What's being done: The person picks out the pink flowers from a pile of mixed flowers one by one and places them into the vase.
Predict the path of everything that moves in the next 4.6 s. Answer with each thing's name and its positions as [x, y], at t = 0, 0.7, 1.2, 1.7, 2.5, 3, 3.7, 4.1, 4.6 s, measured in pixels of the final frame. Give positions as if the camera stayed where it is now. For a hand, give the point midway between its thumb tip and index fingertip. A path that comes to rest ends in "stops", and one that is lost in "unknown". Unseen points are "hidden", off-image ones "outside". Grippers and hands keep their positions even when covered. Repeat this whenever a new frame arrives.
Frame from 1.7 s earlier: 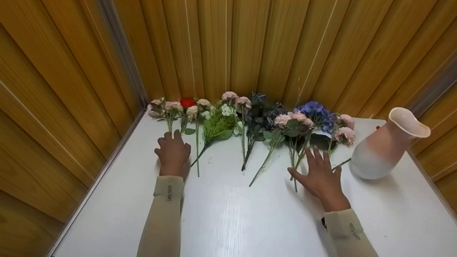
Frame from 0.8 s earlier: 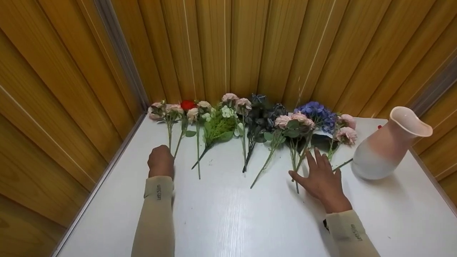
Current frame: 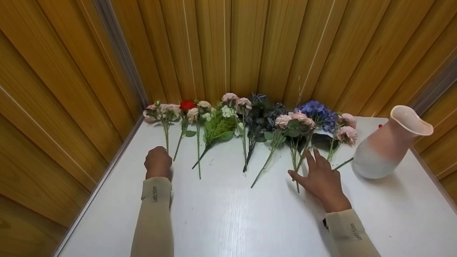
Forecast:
pink rose stem with bud: [165, 121] [182, 116] [211, 113] [231, 113] [255, 112] [267, 114] [280, 118] [290, 121] [294, 122]
left hand: [170, 163] [182, 157] [213, 156] [232, 159] [250, 166] [258, 173] [265, 179] [269, 184] [270, 186]
right hand: [301, 163] [300, 161] [300, 159] [293, 156] [289, 151] [288, 146] [289, 138] [295, 134] [294, 135]

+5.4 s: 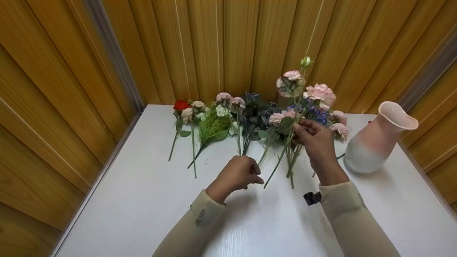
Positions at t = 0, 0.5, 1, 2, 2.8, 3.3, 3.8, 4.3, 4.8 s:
pink rose stem with bud: [299, 111] [340, 78] [372, 47] [390, 64] [396, 78] [396, 77] [389, 85] [384, 96] [385, 97]
left hand: [266, 183] [266, 183] [266, 184] [267, 184] [267, 185] [266, 185] [266, 185] [263, 181] [232, 159]
right hand: [299, 126] [336, 95] [378, 66] [401, 79] [403, 97] [402, 94] [396, 103] [402, 103] [345, 119]

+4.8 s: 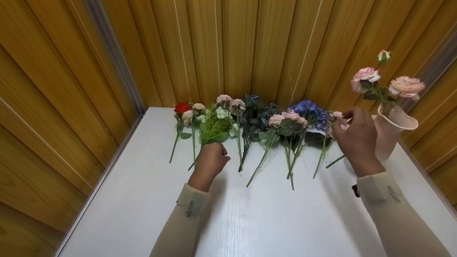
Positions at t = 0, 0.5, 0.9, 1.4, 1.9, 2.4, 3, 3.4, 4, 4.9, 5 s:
peach rose stem with bud: [193, 130] [193, 130] [193, 130] [193, 130] [193, 130] [193, 129] [193, 128] [193, 125] [196, 121] [206, 115] [208, 116]
left hand: [232, 160] [203, 153] [202, 156] [199, 158] [196, 158] [194, 159] [195, 159] [198, 159] [200, 156] [212, 152] [213, 152]
right hand: [345, 120] [307, 143] [289, 156] [279, 165] [277, 168] [276, 168] [276, 167] stops

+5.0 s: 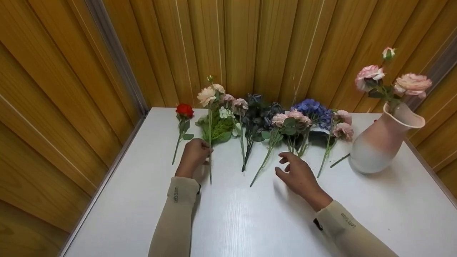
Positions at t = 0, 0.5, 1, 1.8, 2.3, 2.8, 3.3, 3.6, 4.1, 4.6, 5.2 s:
peach rose stem with bud: [211, 116] [220, 115] [229, 116] [242, 117] [252, 119] [263, 123] [273, 125] [278, 126] [281, 126] [285, 126] [293, 122]
left hand: [216, 152] [225, 153] [231, 155] [241, 157] [248, 161] [256, 167] [262, 172] [264, 173] [266, 176] [269, 178] [272, 176]
right hand: [281, 164] [280, 162] [280, 159] [277, 156] [276, 155] [274, 152] [273, 146] [278, 141] [283, 137] [285, 138] [292, 134]

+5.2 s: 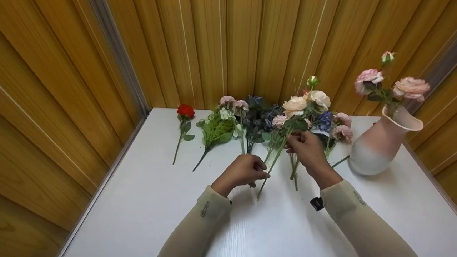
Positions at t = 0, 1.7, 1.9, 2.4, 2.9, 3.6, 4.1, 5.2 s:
peach rose stem with bud: [293, 124] hidden [428, 79] [408, 95] [398, 103] [394, 104] stops
left hand: [272, 177] [269, 175] [270, 176] [270, 176] [269, 175] [254, 166] [248, 161] [250, 161]

